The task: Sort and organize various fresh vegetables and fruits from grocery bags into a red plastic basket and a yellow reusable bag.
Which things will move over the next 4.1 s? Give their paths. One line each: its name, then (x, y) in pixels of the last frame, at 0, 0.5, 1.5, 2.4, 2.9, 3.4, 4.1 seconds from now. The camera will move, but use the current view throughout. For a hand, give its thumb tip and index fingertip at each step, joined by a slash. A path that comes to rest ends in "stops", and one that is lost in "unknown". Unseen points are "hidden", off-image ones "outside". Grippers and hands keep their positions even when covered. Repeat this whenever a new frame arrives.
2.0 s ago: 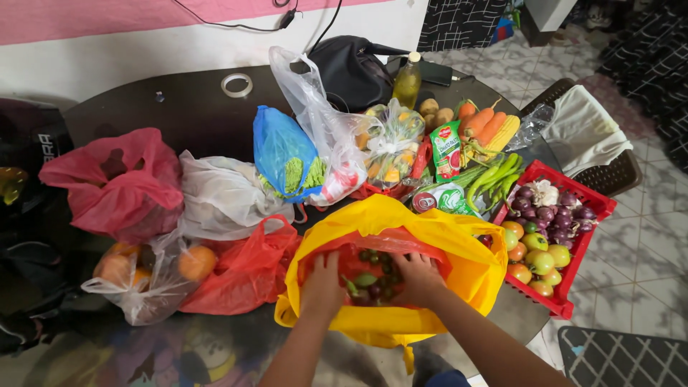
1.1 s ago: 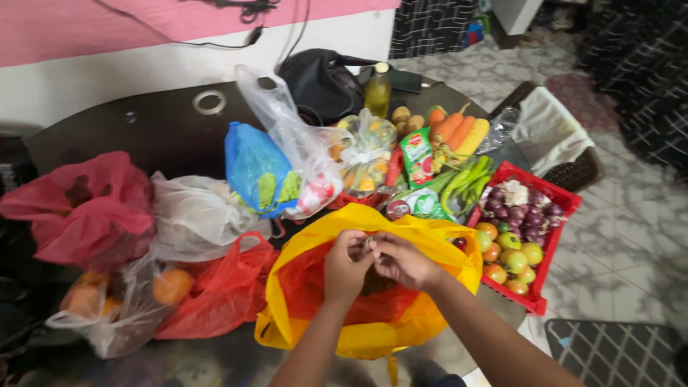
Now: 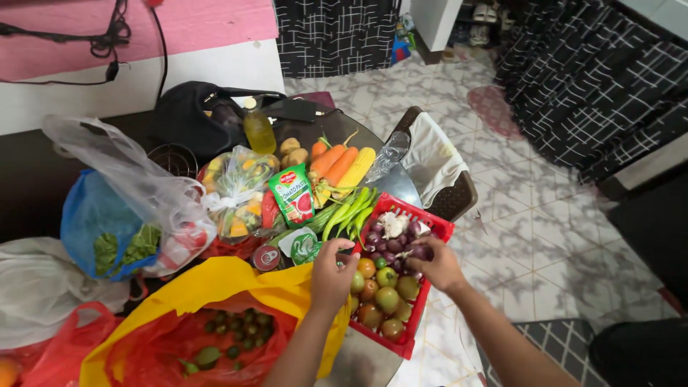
red plastic produce bag: (199, 346) (199, 346) (199, 346) (216, 341) (225, 340) (230, 343) (212, 347)
left hand: (358, 255)/(351, 247) (362, 254)/(357, 245) (211, 326)/(212, 319) (236, 319)/(247, 304) (234, 301)/(243, 296) (251, 301)/(259, 287) (250, 303)/(257, 280)
right hand: (409, 262)/(412, 246) (412, 262)/(412, 240) (265, 292)/(262, 282) (266, 312)/(262, 283) (278, 293)/(275, 287) (265, 323)/(262, 289) (252, 341)/(248, 293)

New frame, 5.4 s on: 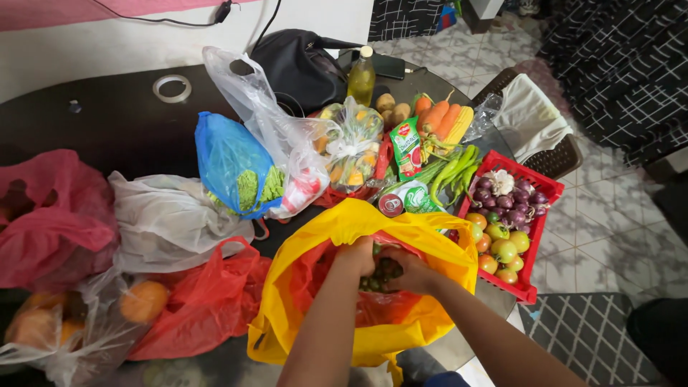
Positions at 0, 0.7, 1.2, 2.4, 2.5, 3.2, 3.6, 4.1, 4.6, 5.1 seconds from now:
handful of small green calamansi: (385, 272) (364, 272) hidden (374, 251) (382, 243) (515, 199) (550, 203) (510, 201) (503, 205) (500, 208)
handful of small green calamansi: (369, 282) (349, 275) hidden hidden hidden hidden hidden hidden hidden (480, 208)
left hand: (367, 264)/(368, 243) (345, 271)/(338, 271) (333, 265)/(336, 255) (322, 265)/(326, 259) (324, 269)/(328, 260) (435, 231)/(424, 230) (483, 233)/(478, 232) (468, 193)/(481, 202) (457, 212)/(463, 208) (462, 215)/(468, 202)
right hand: (388, 290)/(376, 257) (362, 293)/(365, 256) (349, 315)/(334, 264) (373, 270)/(366, 260) (381, 265)/(373, 253) (506, 218)/(498, 203) (536, 223)/(529, 207) (500, 218)/(489, 204) (495, 220)/(488, 206) (496, 207)/(486, 199)

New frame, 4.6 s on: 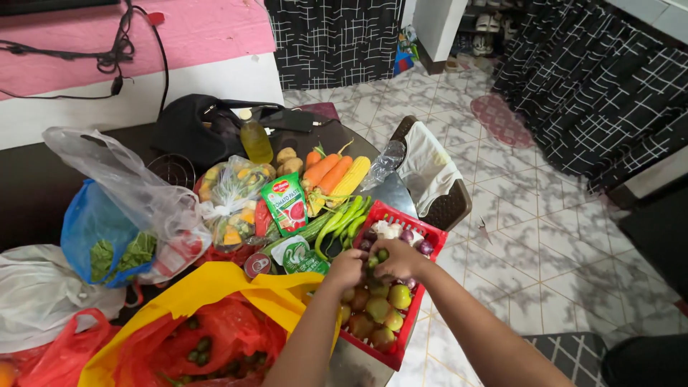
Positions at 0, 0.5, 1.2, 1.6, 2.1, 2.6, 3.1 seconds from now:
left hand: (359, 262)/(368, 256) (356, 266)/(365, 251) (358, 265)/(363, 250) (354, 271)/(368, 259) (284, 292)/(294, 280) (210, 379)/(206, 351) (201, 380)/(209, 351)
right hand: (375, 273)/(372, 258) (379, 259)/(373, 250) (388, 254)/(380, 241) (385, 253)/(378, 239) (323, 261)/(316, 247) (245, 359)/(231, 339) (251, 370)/(253, 348)

